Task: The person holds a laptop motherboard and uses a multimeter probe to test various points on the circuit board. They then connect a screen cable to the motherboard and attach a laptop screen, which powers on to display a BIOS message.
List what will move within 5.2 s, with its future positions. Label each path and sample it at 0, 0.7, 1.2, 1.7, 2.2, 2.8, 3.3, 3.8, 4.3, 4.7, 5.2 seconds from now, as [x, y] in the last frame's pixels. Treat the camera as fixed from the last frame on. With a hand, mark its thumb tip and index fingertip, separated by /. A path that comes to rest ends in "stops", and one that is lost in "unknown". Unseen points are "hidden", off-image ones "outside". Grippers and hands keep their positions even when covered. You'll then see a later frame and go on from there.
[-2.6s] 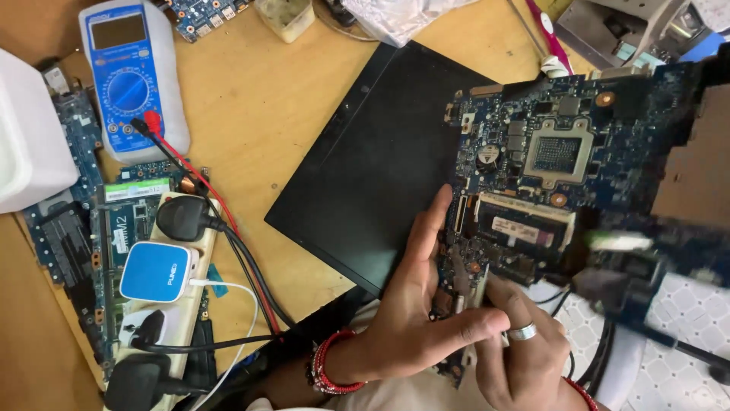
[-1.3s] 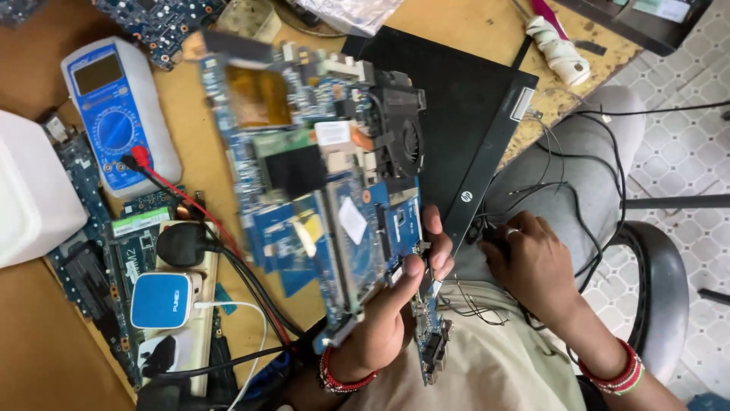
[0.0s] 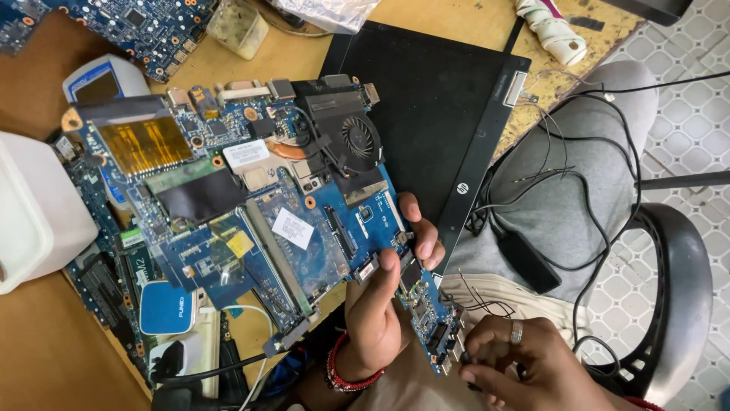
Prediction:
blue laptop motherboard: [268, 211] [271, 217] [296, 216] [348, 195] [466, 141] [487, 128] [471, 132] [483, 135] [474, 151] stops
left hand: [389, 251]/[403, 218] [395, 256]/[409, 227] [405, 261]/[417, 227] [419, 255]/[428, 226] [465, 250]/[409, 171] [471, 264]/[383, 178] [432, 299]/[393, 189] [392, 333]/[384, 219] [443, 397]/[440, 390] [442, 382]/[435, 383] [430, 330]/[452, 308]
right hand: [459, 373]/[470, 370] [457, 373]/[454, 324] [454, 370]/[455, 332] [461, 379]/[456, 343] [566, 346]/[560, 232] [640, 179]/[644, 120] [612, 133]/[596, 138] [596, 137]/[589, 143] [577, 136]/[569, 128] [575, 133]/[570, 123] [576, 134]/[568, 114]

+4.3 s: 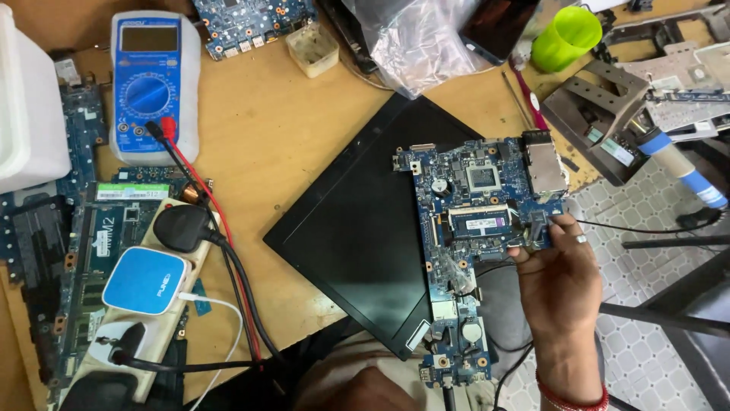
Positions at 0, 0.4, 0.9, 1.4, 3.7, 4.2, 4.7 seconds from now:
left hand: outside [428, 404]/[415, 407] [403, 362]/[417, 349] [405, 366]/[417, 322] unknown
right hand: [555, 231]/[553, 223] [554, 228]/[552, 219] [555, 229]/[552, 213] [552, 232]/[552, 219] [569, 289]/[528, 288] [464, 385]/[472, 397] [461, 370]/[449, 392]

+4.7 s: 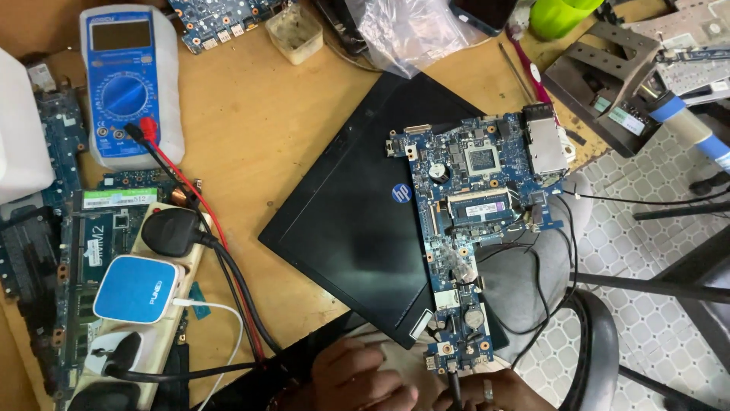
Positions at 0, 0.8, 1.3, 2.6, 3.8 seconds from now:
black charger cable with plug: [454, 388] [454, 394] [449, 391] [445, 401] [448, 399]
left hand: [418, 390]/[417, 393] [441, 380]/[430, 350] [440, 382]/[421, 356] [438, 385]/[418, 365] [442, 387]/[422, 363]
right hand: [468, 359]/[456, 381] [460, 395]/[452, 403] [450, 385]/outside [446, 399]/outside [444, 404]/outside

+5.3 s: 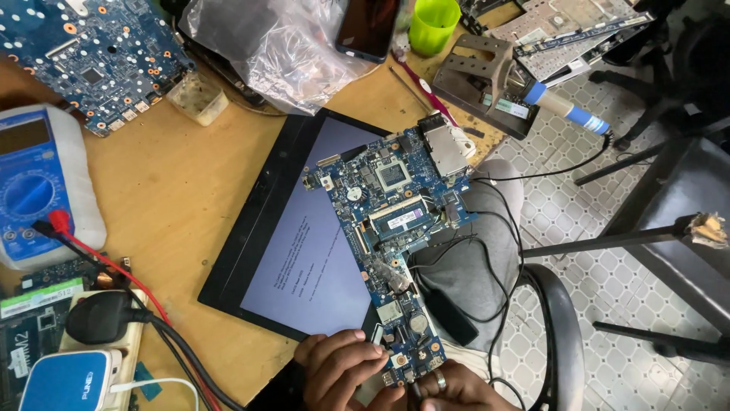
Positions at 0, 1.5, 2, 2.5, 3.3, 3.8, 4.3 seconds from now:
right hand: [418, 403]/outside [404, 404]/[388, 396] [402, 396]/[395, 397] [404, 383]/[388, 359] [399, 367]/[392, 350] unknown

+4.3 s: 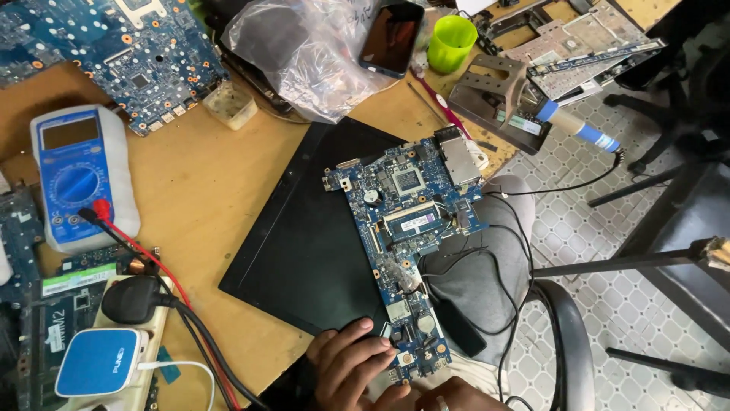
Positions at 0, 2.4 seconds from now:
blue laptop motherboard: [405, 217] [402, 165]
right hand: [419, 408]/outside [460, 145]/[440, 86]

